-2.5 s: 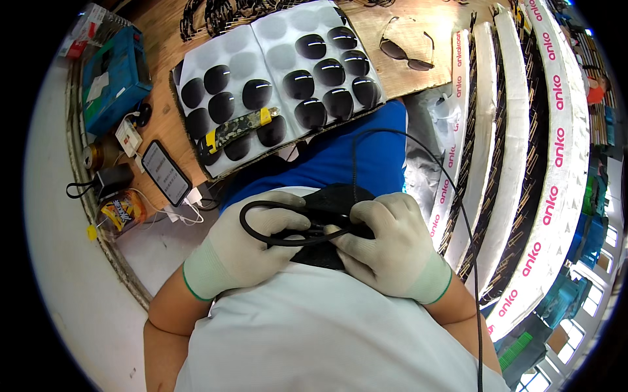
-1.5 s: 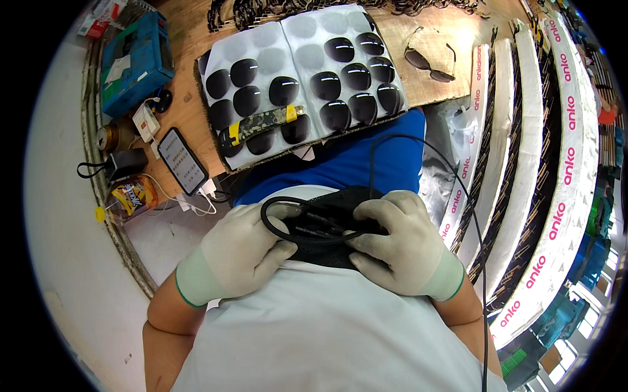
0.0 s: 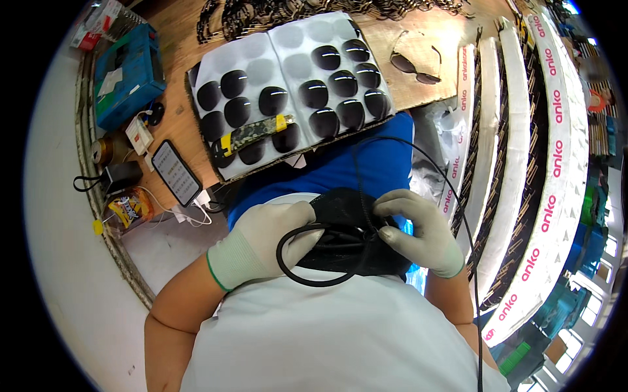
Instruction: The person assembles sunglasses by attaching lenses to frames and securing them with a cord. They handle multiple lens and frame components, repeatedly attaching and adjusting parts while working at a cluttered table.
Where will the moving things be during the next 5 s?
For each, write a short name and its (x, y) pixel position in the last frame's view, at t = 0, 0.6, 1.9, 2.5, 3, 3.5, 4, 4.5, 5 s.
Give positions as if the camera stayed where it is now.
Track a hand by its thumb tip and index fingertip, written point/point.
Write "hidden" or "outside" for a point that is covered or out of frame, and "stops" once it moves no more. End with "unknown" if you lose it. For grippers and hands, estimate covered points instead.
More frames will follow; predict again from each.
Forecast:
black cable: (357, 174) (358, 176) (342, 168) (347, 167) (344, 159) (341, 161) (338, 163) (336, 159) (345, 151)
left hand: (317, 236)/(308, 229) (315, 236)/(303, 232) (309, 220)/(296, 225) (266, 259)/(249, 253) (260, 260)/(253, 255) (255, 254)/(253, 247) (269, 247)/(260, 258) (303, 214)/(290, 229) (318, 226)/(307, 222)
right hand: (386, 234)/(380, 215) (392, 246)/(386, 233) (370, 211)/(373, 193) (373, 214)/(373, 197) (338, 267)/(329, 226) (332, 268)/(315, 233) (332, 271)/(316, 240) (367, 239)/(349, 212) (343, 217)/(331, 204)

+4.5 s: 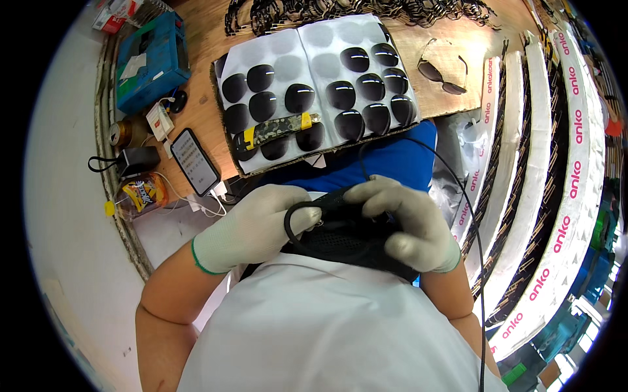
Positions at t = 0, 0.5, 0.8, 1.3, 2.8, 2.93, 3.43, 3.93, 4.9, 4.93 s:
black cable: (362, 162) (372, 154) (395, 139) (338, 155) (389, 166) (389, 166) (388, 168) (397, 172) (399, 185) (400, 184)
left hand: (324, 214)/(309, 228) (339, 227)/(327, 222) (325, 246)/(307, 240) (329, 238)/(332, 222) (337, 215)/(338, 206) (335, 217)/(337, 206) (330, 226)/(343, 207) (334, 241)/(352, 222) (333, 238)/(338, 224) (332, 238)/(337, 224)
right hand: (386, 244)/(371, 216) (363, 221)/(353, 207) (360, 220)/(349, 204) (355, 221)/(345, 210) (384, 217)/(366, 188) (387, 218)/(366, 191) (399, 207)/(367, 193) (415, 212)/(370, 207) (370, 232)/(357, 218) (370, 233)/(359, 220)

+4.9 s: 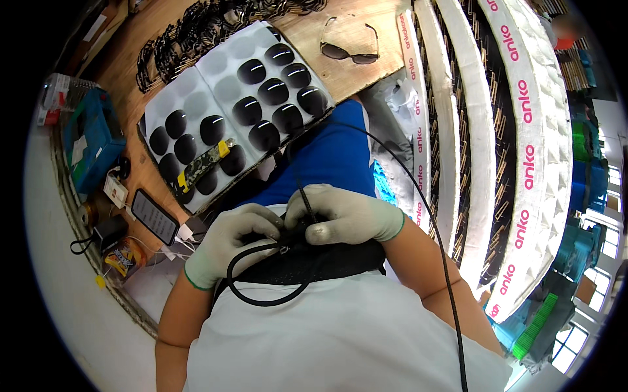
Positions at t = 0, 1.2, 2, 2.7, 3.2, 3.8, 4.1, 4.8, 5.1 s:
black cable: (299, 183) (350, 176) (371, 172) hidden hidden hidden hidden hidden hidden
left hand: (275, 250)/(275, 236) (321, 222)/(313, 208) (218, 315)/(210, 308) (205, 295)/(214, 292) (274, 265)/(268, 260) (398, 277)/(381, 265) (311, 276)/(306, 252) (252, 329)/(257, 332) (252, 335)/(251, 330)
right hand: (303, 235)/(295, 225) (378, 209)/(336, 194) (305, 299)/(288, 256) outside/(234, 377) unknown

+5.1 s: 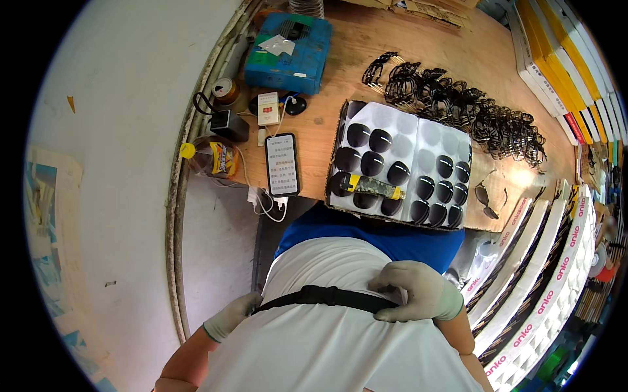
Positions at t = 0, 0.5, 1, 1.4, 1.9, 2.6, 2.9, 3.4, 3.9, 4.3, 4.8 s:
left hand: (267, 314)/(264, 308) (311, 268)/(295, 253) (335, 255)/(325, 247) (286, 256)/(282, 254) (260, 281)/(265, 286) (268, 247)/(271, 252) (280, 252)/(277, 254) (281, 249)/(278, 249) (262, 253)/(263, 255) (286, 208)/(290, 206) (375, 68)/(367, 72)
right hand: (379, 317)/(374, 289) (385, 293)/(382, 270) (383, 262)/(389, 259) (409, 288)/(410, 282) (403, 276)/(406, 269) (477, 334)/(476, 312) (459, 353)/(464, 346) (461, 351)/(473, 339) (485, 204)/(479, 214) (463, 216)/(460, 225) (484, 238)/(480, 238)

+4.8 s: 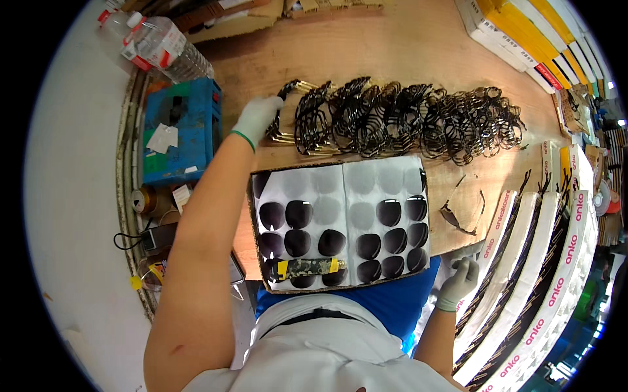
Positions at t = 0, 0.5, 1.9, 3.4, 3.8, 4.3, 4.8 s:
black and gold sunglasses frame: (280, 110) (253, 98) (269, 331) (344, 324) (330, 320) (333, 338) (363, 315)
dark sunglass lens: (272, 215) (272, 215) (272, 213) (341, 347) (327, 340) (326, 361) (366, 341)
left hand: (283, 103)/(280, 106) (256, 90)/(248, 87) (276, 354)/(272, 347) (330, 347)/(332, 332) (315, 339)/(324, 327) (315, 357)/(323, 340) (352, 340)/(350, 316)
right hand: (463, 259)/(458, 259) (348, 344)/(350, 329) (281, 213)/(294, 189) (367, 327)/(344, 317) (348, 325)/(340, 326) (345, 357)/(341, 350) (367, 336)/(365, 328)

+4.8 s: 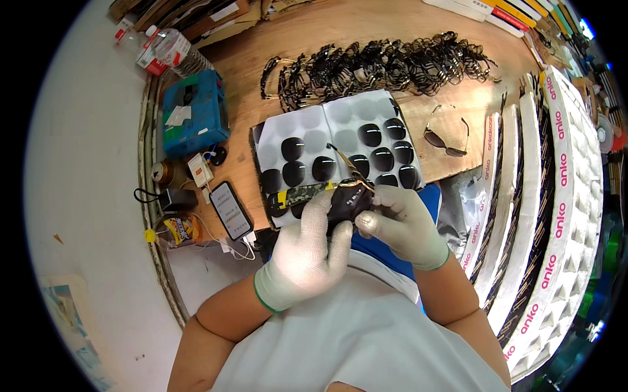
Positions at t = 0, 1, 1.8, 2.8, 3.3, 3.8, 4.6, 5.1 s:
black and gold sunglasses frame: (349, 200) (397, 193) (349, 227) (358, 223) (357, 223) (351, 232) (340, 245) (326, 241)
dark sunglass lens: (347, 204) (406, 214) (350, 253) hidden hidden hidden hidden hidden
dark sunglass lens: (369, 135) (382, 192) (349, 231) (359, 229) (359, 229) (353, 236) (340, 250) (329, 246)
left hand: (343, 229)/(332, 192) (369, 183)/(366, 176) (331, 233)/(340, 227) outside/(115, 372) unknown
right hand: (358, 221)/(357, 219) (402, 222)/(401, 183) (361, 251)/(339, 247) (365, 249)/(351, 243) (364, 251)/(349, 242) (358, 257)/(344, 253) (346, 270)/(336, 269) (341, 260)/(328, 261)

